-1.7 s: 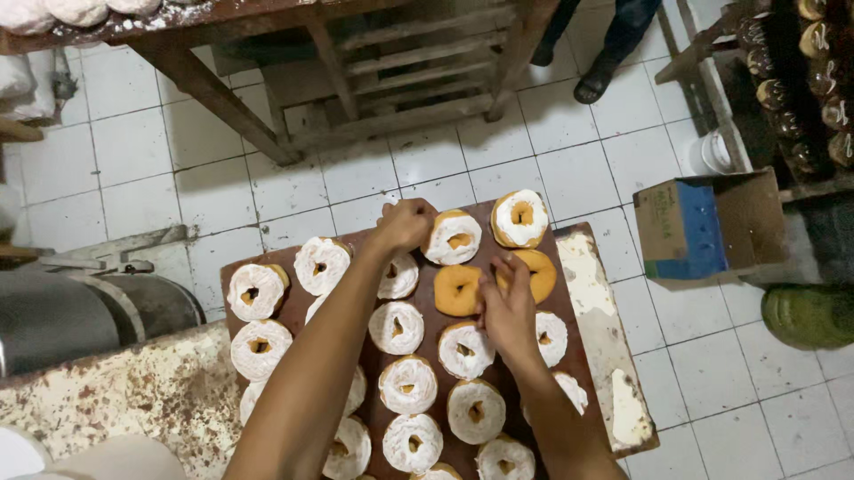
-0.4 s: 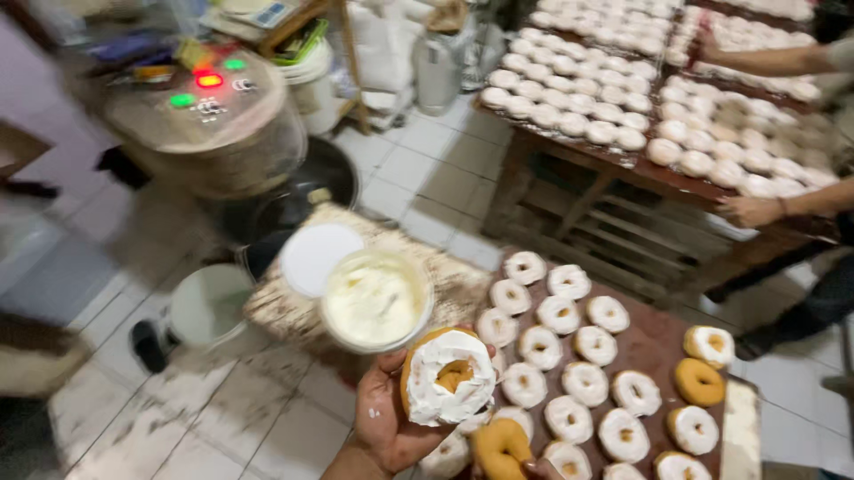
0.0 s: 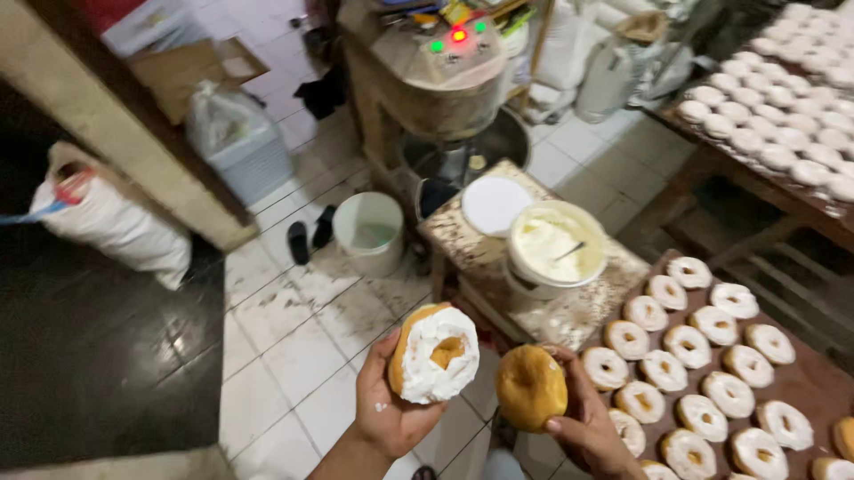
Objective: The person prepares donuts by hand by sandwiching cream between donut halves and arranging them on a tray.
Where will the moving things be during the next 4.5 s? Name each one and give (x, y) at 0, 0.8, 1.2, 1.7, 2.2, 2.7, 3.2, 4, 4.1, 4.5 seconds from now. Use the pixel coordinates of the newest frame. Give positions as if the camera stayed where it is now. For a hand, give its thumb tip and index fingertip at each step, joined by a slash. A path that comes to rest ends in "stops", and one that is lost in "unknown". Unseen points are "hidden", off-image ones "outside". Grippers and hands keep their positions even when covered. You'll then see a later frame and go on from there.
cream-topped ring donut: (435, 353) (359, 213) (350, 181) (291, 151) (267, 165) (251, 166) (295, 165) (407, 143) (417, 142) (466, 140)
golden ring donut: (531, 388) (405, 246) (430, 163) (304, 135) (290, 162) (265, 157) (310, 174) (455, 153) (457, 152) (489, 155)
left hand: (397, 329)/(448, 308) (352, 218)/(340, 188) (338, 183)/(343, 155) (276, 148)/(307, 129) (250, 158)/(284, 141) (236, 164)/(266, 147) (286, 164)/(309, 148) (408, 158)/(411, 124) (416, 141)/(425, 122) (458, 128)/(477, 124)
right hand: (551, 421)/(541, 349) (402, 271)/(429, 220) (434, 168)/(456, 140) (297, 164)/(315, 113) (276, 180)/(303, 138) (253, 189)/(274, 144) (306, 198)/(327, 158) (463, 158)/(473, 143) (455, 170)/(473, 140) (482, 184)/(503, 146)

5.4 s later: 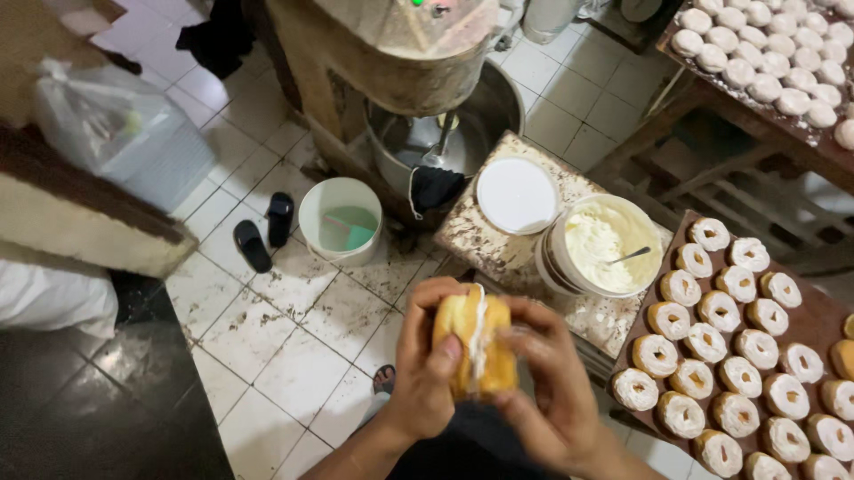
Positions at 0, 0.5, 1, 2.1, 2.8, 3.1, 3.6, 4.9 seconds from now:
cream-topped ring donut: (459, 340) (407, 422) (374, 387) (565, 314) (649, 294) (603, 342) (516, 345) (636, 415)
golden ring donut: (496, 345) (448, 366) (402, 424) (582, 328) (661, 312) (639, 344) (547, 375) (796, 361)
left hand: (451, 334)/(459, 295) (420, 461)/(401, 406) (347, 373)/(376, 343) (569, 325)/(574, 280) (664, 294)/(665, 253) (611, 366)/(632, 321) (519, 348)/(530, 308) (652, 360)/(653, 370)
right hand: (501, 395)/(504, 339) (481, 371)/(465, 329) (401, 477)/(412, 416) (591, 358)/(569, 316) (650, 347)/(652, 314) (688, 358)/(632, 322) (553, 396)/(549, 358) (812, 340)/(802, 365)

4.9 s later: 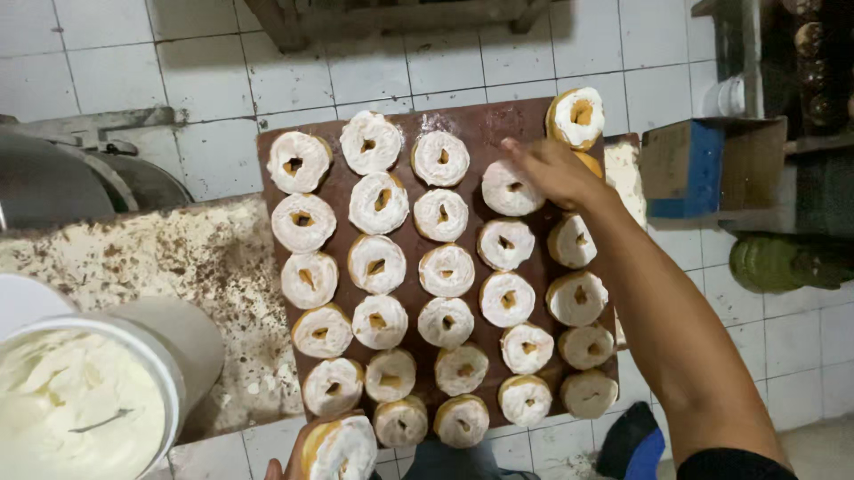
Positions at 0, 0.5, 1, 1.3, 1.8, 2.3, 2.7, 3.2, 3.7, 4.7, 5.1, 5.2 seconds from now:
cream-topped ring donut: (339, 449) (408, 294) (517, 128) (519, 131) (494, 120) stops
golden ring donut: (512, 188) (494, 181) stops
cream-topped ring donut: (575, 117) (575, 117) (575, 117) (575, 117) (578, 111) (545, 161) (423, 288) outside outside outside outside outside
golden ring donut: (587, 165) (587, 165) (587, 165) (587, 165) (587, 165) (608, 172) (579, 193) outside outside outside outside outside
left hand: (275, 423)/(321, 390) (376, 262)/(414, 247) (540, 69)/(510, 92) (545, 82)/(521, 87) (572, 57)/(568, 87) (525, 120)/(576, 113) (363, 267)/(436, 235) outside outside outside outside outside
right hand: (510, 152)/(529, 178) (554, 141)/(542, 129) (690, 296)/(667, 284) (653, 197)/(640, 188) (649, 121)/(627, 115) (668, 164)/(630, 144) (571, 202)/(609, 175) outside outside outside outside outside

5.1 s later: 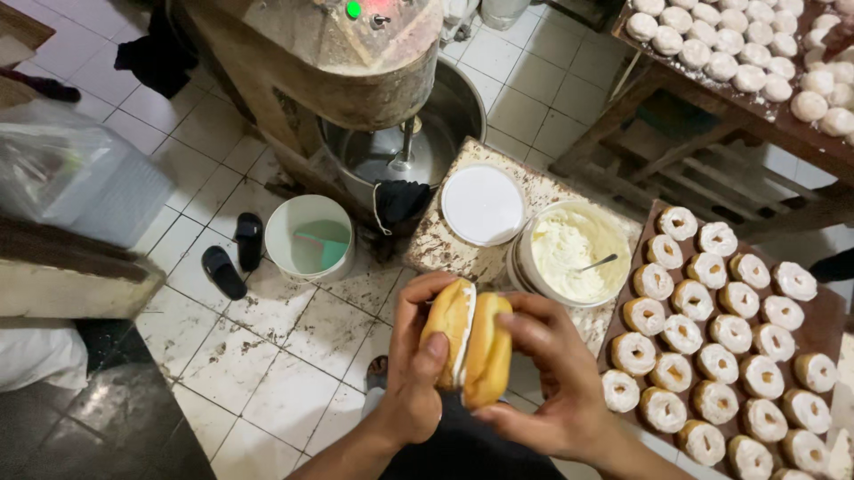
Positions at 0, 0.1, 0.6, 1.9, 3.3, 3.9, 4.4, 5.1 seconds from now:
cream-topped ring donut: (450, 333) (443, 337) (401, 343) (382, 345) (420, 413) (440, 449) (456, 404) (517, 367)
golden ring donut: (487, 349) (480, 343) (442, 341) (426, 340) (456, 433) (496, 429) (500, 412) (587, 353)
left hand: (446, 340)/(451, 286) (434, 341)/(443, 288) (387, 348)/(405, 295) (367, 342)/(389, 293) (401, 432)/(409, 372) (434, 470)/(439, 408) (447, 398)/(466, 359) (508, 347)/(529, 323)
right hand: (492, 405)/(509, 305) (473, 396)/(494, 303) (443, 398)/(454, 308) (417, 387)/(440, 307) (449, 469)/(475, 388) (504, 474)/(529, 389) (493, 467)/(524, 395) (595, 393)/(603, 332)

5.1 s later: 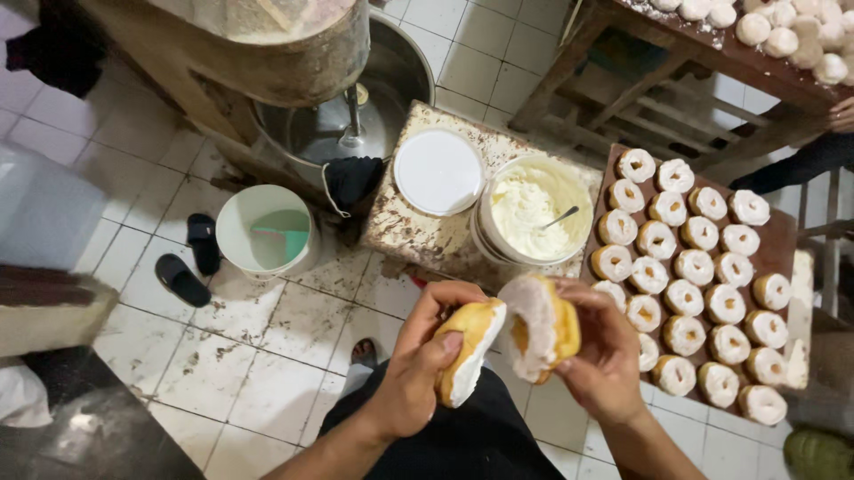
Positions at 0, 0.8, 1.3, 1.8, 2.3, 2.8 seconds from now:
cream-topped ring donut: (470, 351) (474, 273) (414, 315) (440, 284) (525, 294) (605, 359)
golden ring donut: (539, 327) (509, 293) (457, 312) (485, 322) (556, 324) (660, 336)
left hand: (456, 335)/(477, 304) (462, 254)/(479, 234) (402, 318)/(414, 275) (435, 275)/(443, 246) (532, 286)/(527, 259) (607, 357)/(593, 321)
right hand: (550, 366)/(555, 300) (528, 333)/(529, 278) (458, 343)/(472, 278) (479, 368)/(505, 304) (565, 354)/(583, 301) (690, 363)/(657, 313)

